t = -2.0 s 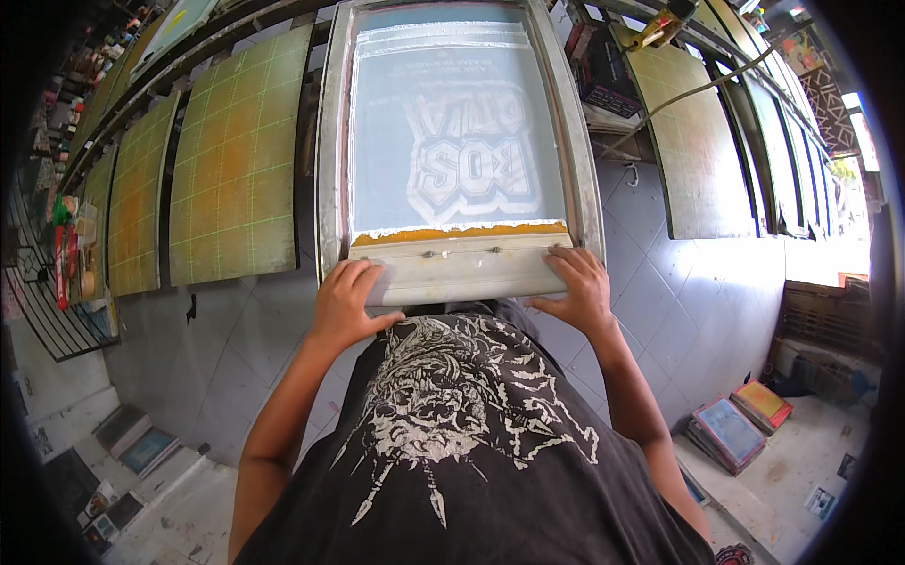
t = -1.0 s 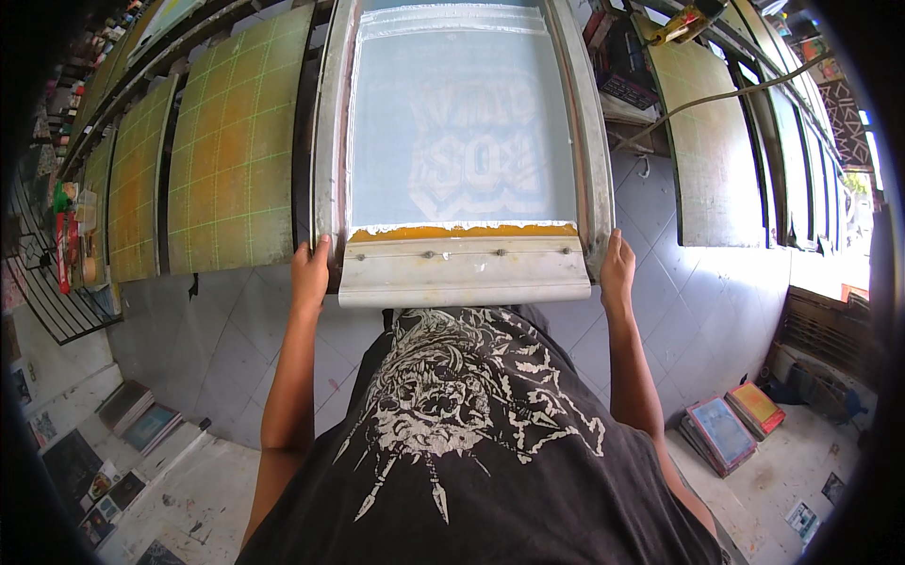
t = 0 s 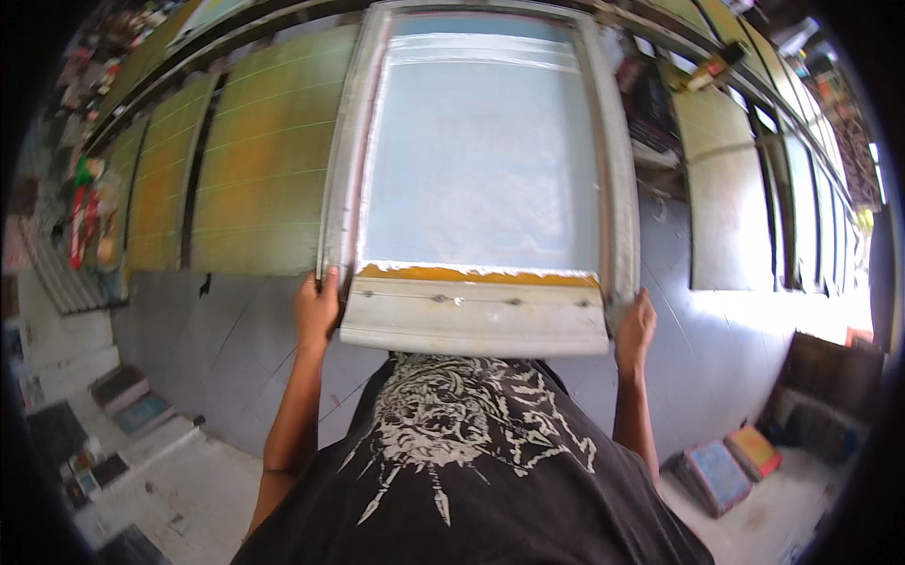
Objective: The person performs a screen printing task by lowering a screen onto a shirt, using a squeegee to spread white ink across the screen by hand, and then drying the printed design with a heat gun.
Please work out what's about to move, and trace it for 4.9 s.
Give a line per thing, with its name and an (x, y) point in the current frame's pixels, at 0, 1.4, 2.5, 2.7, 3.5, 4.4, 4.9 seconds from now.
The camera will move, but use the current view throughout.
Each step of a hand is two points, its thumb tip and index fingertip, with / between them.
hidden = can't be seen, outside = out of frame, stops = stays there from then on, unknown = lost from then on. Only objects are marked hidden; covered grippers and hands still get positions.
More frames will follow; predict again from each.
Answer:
aluminium-framed printing screen: (481, 167) (391, 124) (370, 145) (371, 156) (361, 153) stops
metal squeegee with orange blade: (475, 311) (382, 225) (349, 246) (354, 248) (378, 263) stops
left hand: (331, 266)/(333, 273) (273, 214)/(275, 219) (248, 229)/(248, 236) (257, 231)/(258, 238) (602, 449)/(601, 446) (695, 339)/(685, 336) (657, 313)/(649, 316)
right hand: (644, 290)/(626, 308) (489, 211)/(484, 214) (440, 239)/(453, 229) (444, 247)/(458, 234) (554, 355)/(555, 348) (661, 316)/(659, 312) (709, 192)/(708, 190)

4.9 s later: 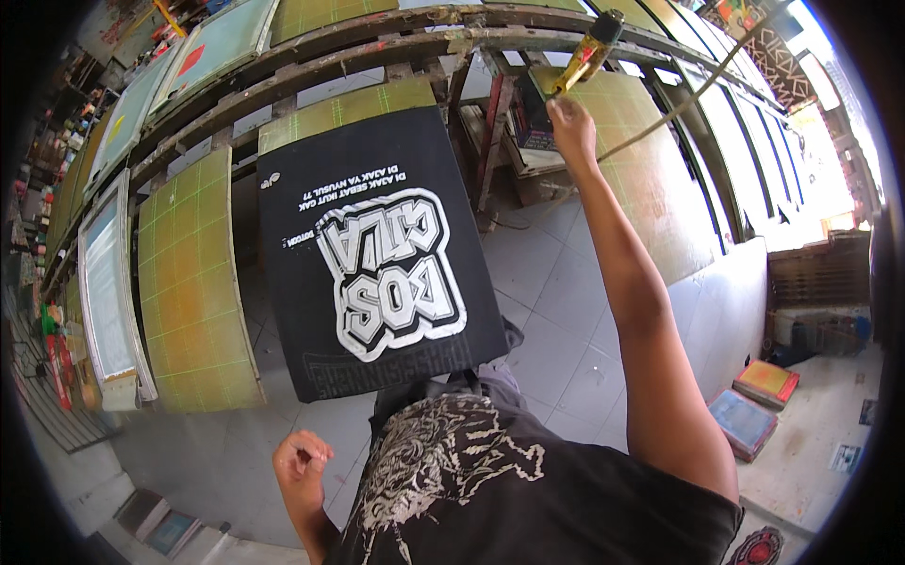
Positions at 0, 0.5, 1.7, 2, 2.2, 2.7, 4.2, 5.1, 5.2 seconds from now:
yellow and black heat gun: (587, 56) (606, 46) (688, 220) (683, 279) (677, 305) (700, 267) (607, 224) (523, 263) (519, 260)
left hand: (323, 455)/(317, 457) (374, 463)/(376, 470) (702, 277)/(643, 244) (680, 322)/(654, 309) (677, 341)/(674, 333) (693, 320)/(694, 315) (365, 326)/(322, 284) (380, 328)/(339, 287) (379, 328)/(339, 288)
right hand: (552, 102)/(563, 102) (594, 47)/(593, 47) (701, 284)/(694, 266) (693, 348)/(682, 331) (686, 380)/(678, 364) (734, 371)/(727, 342) (644, 294)/(652, 231) (572, 322)/(568, 272) (573, 319)/(565, 271)

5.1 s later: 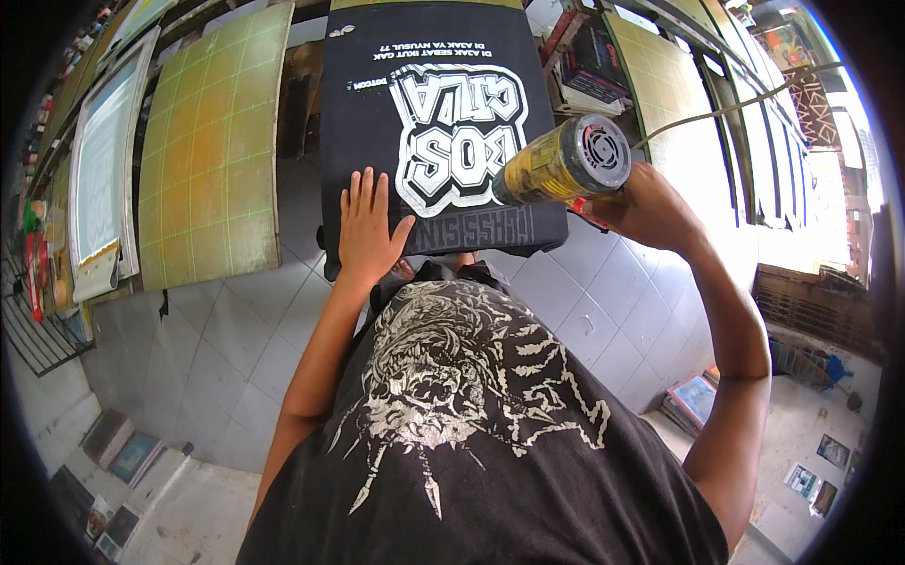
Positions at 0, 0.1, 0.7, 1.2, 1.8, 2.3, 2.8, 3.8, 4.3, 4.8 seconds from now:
yellow and black heat gun: (566, 164) (563, 162) (564, 163) (563, 171) (565, 174) (564, 175) (567, 177) (581, 176) (587, 167) (584, 149)
right hand: (586, 211)/(586, 182) (586, 210)/(583, 181) (585, 209)/(581, 184) (579, 219)/(583, 191) (582, 222)/(585, 192) (584, 218)/(581, 192) (586, 217)/(586, 193) (598, 220)/(596, 195) (602, 207)/(601, 181) (606, 188)/(604, 168)

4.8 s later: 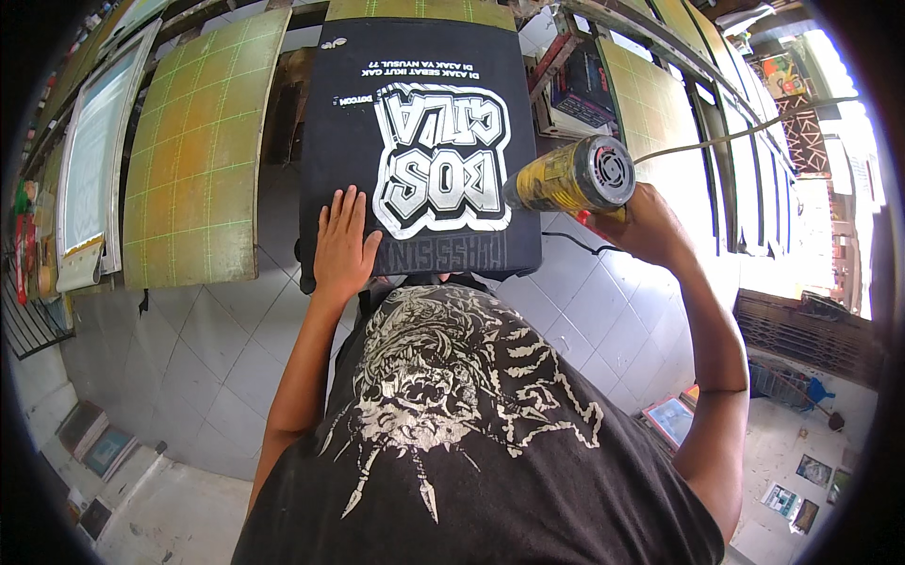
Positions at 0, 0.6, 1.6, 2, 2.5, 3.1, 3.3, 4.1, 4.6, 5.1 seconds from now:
yellow and black heat gun: (574, 178) (570, 159) (567, 122) (569, 109) (570, 104) (572, 89) (573, 82) (562, 60) (550, 51) (539, 47)
right hand: (593, 219)/(593, 198) (591, 202)/(594, 180) (587, 162)/(585, 143) (586, 148)/(582, 126) (589, 141)/(585, 121) (596, 122)/(587, 101) (596, 116)/(588, 96) (585, 92)/(583, 78) (571, 77)/(567, 62) (561, 74)/(575, 66)

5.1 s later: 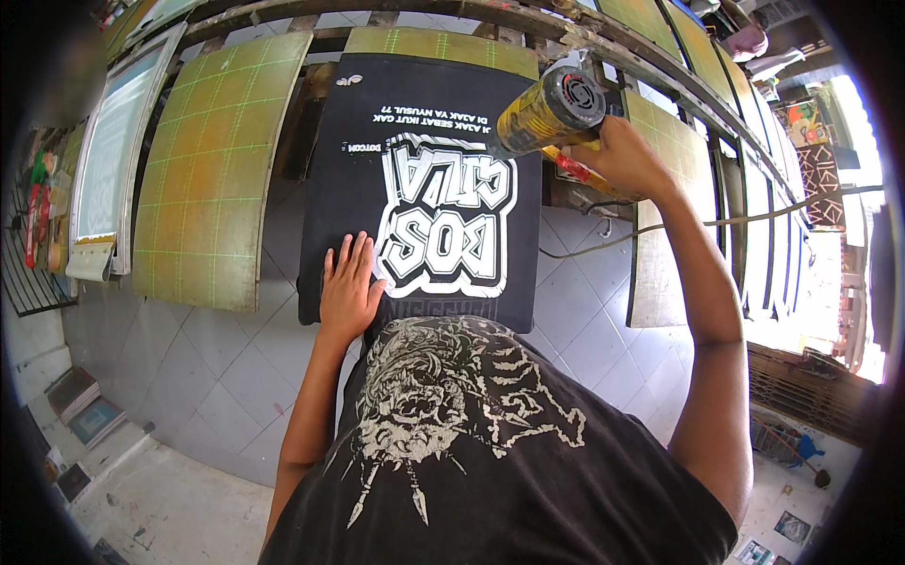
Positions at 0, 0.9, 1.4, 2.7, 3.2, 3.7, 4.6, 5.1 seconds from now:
yellow and black heat gun: (550, 114) (548, 130) (546, 136) (546, 140) (550, 144) (545, 161) (541, 194) (542, 221)
right hand: (568, 148)/(585, 137) (573, 168)/(571, 145) (571, 175)/(570, 153) (574, 179)/(574, 158) (576, 186)/(579, 165) (573, 198)/(576, 175) (572, 235)/(573, 212) (571, 258)/(571, 231)

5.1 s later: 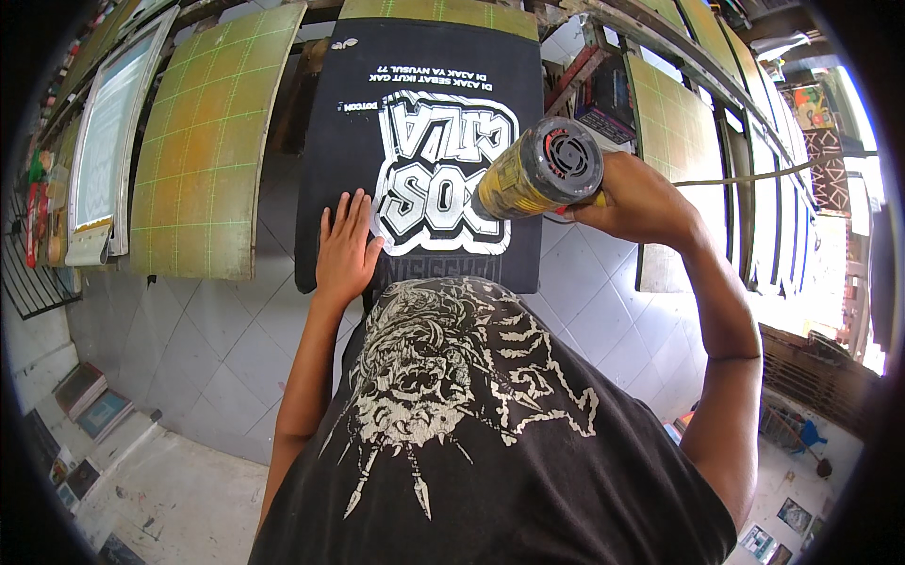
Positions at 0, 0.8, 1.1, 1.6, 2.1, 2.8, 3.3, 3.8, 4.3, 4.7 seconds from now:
yellow and black heat gun: (539, 172) (537, 209) (535, 219) (537, 211) (537, 181) (529, 158) (530, 118) (533, 83) (526, 57) (516, 51)
right hand: (570, 209)/(569, 184) (567, 252)/(566, 225) (566, 261)/(564, 232) (567, 257)/(568, 227) (564, 230)/(564, 203) (563, 198)/(566, 177) (562, 157)/(563, 134) (561, 121)/(560, 101) (553, 93)/(549, 71) (543, 84)/(547, 65)

